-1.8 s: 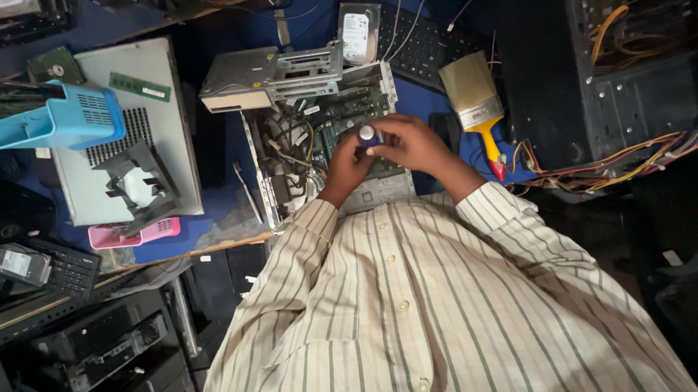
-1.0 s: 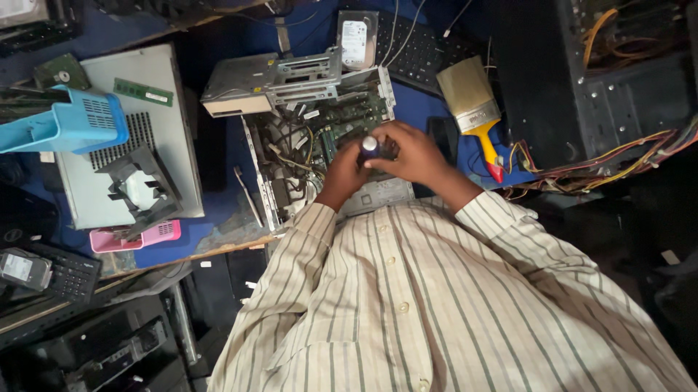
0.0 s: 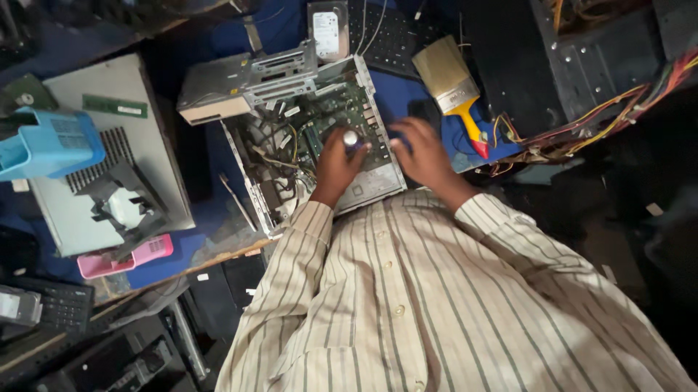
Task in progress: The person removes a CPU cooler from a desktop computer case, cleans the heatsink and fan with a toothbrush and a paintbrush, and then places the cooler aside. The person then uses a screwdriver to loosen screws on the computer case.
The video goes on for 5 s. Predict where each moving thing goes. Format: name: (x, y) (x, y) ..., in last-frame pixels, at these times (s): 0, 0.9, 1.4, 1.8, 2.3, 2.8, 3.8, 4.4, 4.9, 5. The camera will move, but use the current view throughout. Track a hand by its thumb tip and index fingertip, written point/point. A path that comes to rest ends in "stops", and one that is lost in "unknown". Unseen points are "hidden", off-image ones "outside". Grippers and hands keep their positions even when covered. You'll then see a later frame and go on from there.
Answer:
screwdriver with dark blue handle: (352, 140) (369, 149) (369, 148) (368, 147) (359, 149) (356, 147) (368, 145) (374, 144) (368, 152) (373, 143)
left hand: (368, 147)/(353, 132) (380, 152)/(373, 140) (380, 152)/(374, 140) (379, 153)/(374, 141) (376, 155)/(371, 147) (376, 153)/(369, 146) (373, 158)/(370, 130) (374, 153)/(376, 135) (371, 160)/(367, 142) (370, 154)/(371, 136)
right hand: (393, 144)/(396, 127) (415, 146)/(451, 125) (418, 147)/(450, 130) (424, 153)/(452, 132) (434, 148)/(449, 136) (434, 146)/(452, 137) (369, 158)/(361, 137) (364, 150)/(383, 140) (364, 170)/(353, 143) (367, 159)/(385, 146)

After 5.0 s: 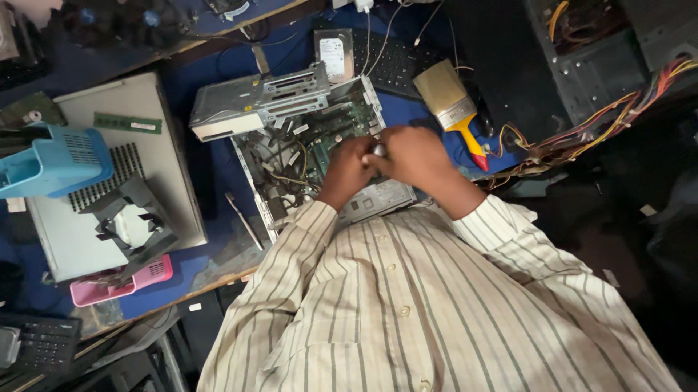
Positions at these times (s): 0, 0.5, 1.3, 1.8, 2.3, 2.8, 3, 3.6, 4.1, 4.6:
screwdriver with dark blue handle: (378, 150) (376, 158) (376, 143) (370, 161) (372, 163) (368, 162) (366, 159) stops
right hand: (374, 163)/(390, 152) (373, 171)/(368, 153) (367, 156)/(382, 147) (372, 164)/(353, 150) (378, 169)/(365, 154) (372, 168)/(359, 150) (368, 169)/(354, 149) (374, 174)/(365, 167) (366, 168)/(350, 155) (374, 163)/(356, 159)

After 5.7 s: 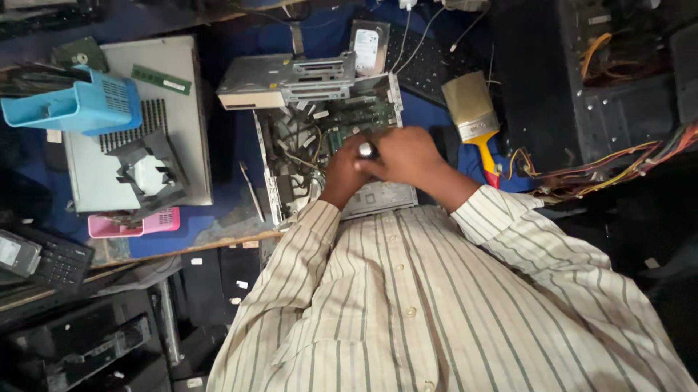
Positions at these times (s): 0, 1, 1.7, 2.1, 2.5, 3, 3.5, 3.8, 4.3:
screwdriver with dark blue handle: (366, 151) (368, 164) (370, 162) (367, 159) (369, 160) (369, 165) (366, 160) (288, 171) (269, 205)
left hand: (379, 165)/(370, 144) (375, 167)/(379, 148) (374, 170)/(375, 150) (374, 167)/(370, 144) (370, 164)/(367, 144) (375, 175)/(372, 152) (370, 167)/(367, 151) (317, 169)/(306, 158) (294, 196)/(286, 189)
right hand: (365, 169)/(385, 153) (378, 170)/(365, 162) (374, 170)/(352, 154) (361, 174)/(374, 158) (370, 172)/(363, 145) (368, 177)/(349, 153) (383, 165)/(354, 145) (369, 164)/(361, 125) (359, 156)/(345, 124)

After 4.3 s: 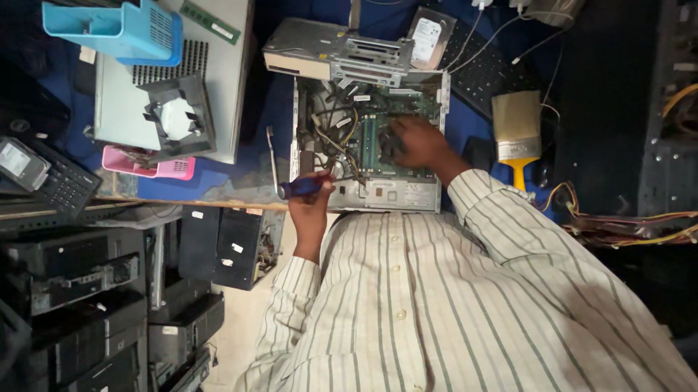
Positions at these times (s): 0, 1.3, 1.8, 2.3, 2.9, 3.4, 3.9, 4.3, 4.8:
screwdriver with dark blue handle: (302, 187) (321, 158) (402, 120) (420, 117) (444, 118) (436, 120) (430, 123) (431, 127) (391, 126)
CPU cooler (finned heatsink with fan): (395, 144) (397, 145) (414, 148) (414, 148) hidden hidden hidden hidden (417, 146)
left hand: (329, 184)/(322, 175) (345, 162)/(339, 153) (417, 131)/(410, 119) (432, 127)/(425, 111) (430, 131)/(432, 114) (432, 136)/(439, 115) (432, 136)/(437, 104) (435, 137)/(439, 114) (408, 136)/(401, 120)
right hand: (398, 157)/(392, 121) (404, 167)/(394, 124) (447, 137)/(444, 113) (446, 137)/(449, 112) (430, 128)/(454, 114) (446, 132)/(437, 119) (441, 137)/(433, 126) (433, 140)/(441, 129) (404, 165)/(414, 131)

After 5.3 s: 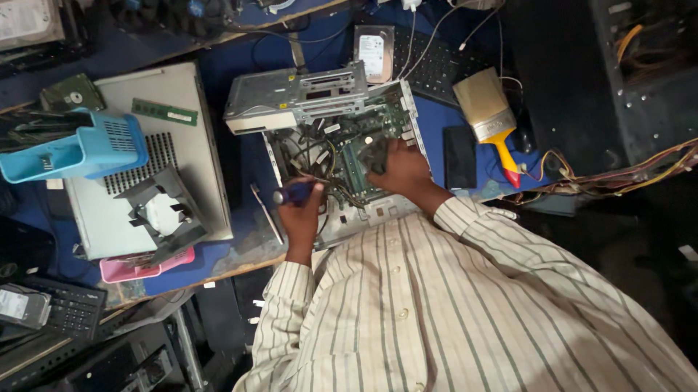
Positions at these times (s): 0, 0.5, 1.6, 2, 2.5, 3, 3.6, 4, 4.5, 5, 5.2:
screwdriver with dark blue handle: (294, 194) (310, 188) (329, 180) (337, 181) (329, 185) stops
CPU cooler (finned heatsink with fan): (378, 156) (415, 166) (453, 186) (438, 191) (410, 180) (372, 147) (389, 140) (362, 153) (344, 167) (355, 180) (386, 183)
white and blue toothbrush: (267, 213) (267, 213) (267, 213) (267, 213) (267, 213) (267, 213) (267, 213) (267, 213) (256, 205) (288, 152) (319, 135)
left hand: (320, 186)/(309, 181) (332, 186)/(325, 180) (331, 197)/(317, 175) (334, 197)/(325, 187) (270, 203)/(267, 197) outside outside (251, 211)/(250, 209) (262, 221)/(252, 215) (338, 232)/(329, 164) (379, 241)/(343, 160)
right hand: (372, 178)/(396, 145) (434, 160)/(411, 152) (485, 179)/(420, 190) (466, 183)/(413, 182) (433, 171)/(392, 169) (394, 139)/(349, 139) (413, 139)/(364, 132) (383, 145)/(339, 146) (362, 155)/(324, 161) (384, 157)/(333, 166) (395, 165)/(377, 161)

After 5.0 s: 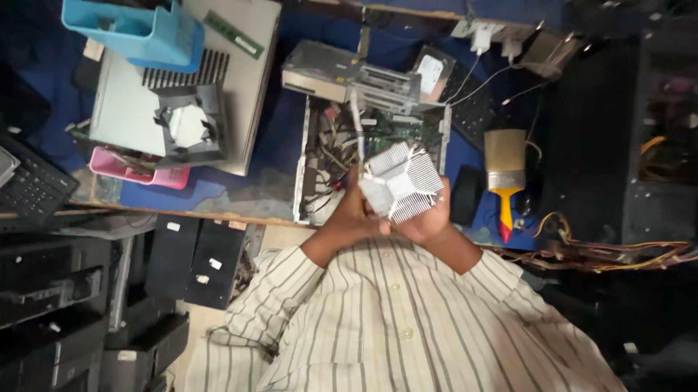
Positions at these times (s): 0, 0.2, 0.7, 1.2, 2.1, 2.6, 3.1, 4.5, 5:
CPU cooler (finned heatsink with fan): (400, 182) (431, 197) (436, 201) (458, 205) (442, 160) (430, 166) (434, 167) (440, 195) (449, 201)
white and blue toothbrush: (359, 131) (399, 127) (448, 143) (510, 133) (479, 191) (510, 168) (491, 181) (523, 195) (504, 205)
left hand: (387, 227)/(386, 158) (419, 250)/(404, 159) (413, 214)/(437, 182) (434, 214)/(452, 186) (398, 156)/(414, 120) (388, 160)/(405, 129) (392, 161)/(407, 131) (404, 173)/(438, 158) (418, 198)/(443, 168)
right hand: (442, 172)/(388, 162) (448, 182)/(427, 172) (473, 177)/(456, 167) (495, 155)/(481, 155) (486, 208)/(484, 187) (514, 194)/(512, 176) (499, 203)/(498, 183) (537, 197)/(541, 208) (511, 213)/(513, 194)

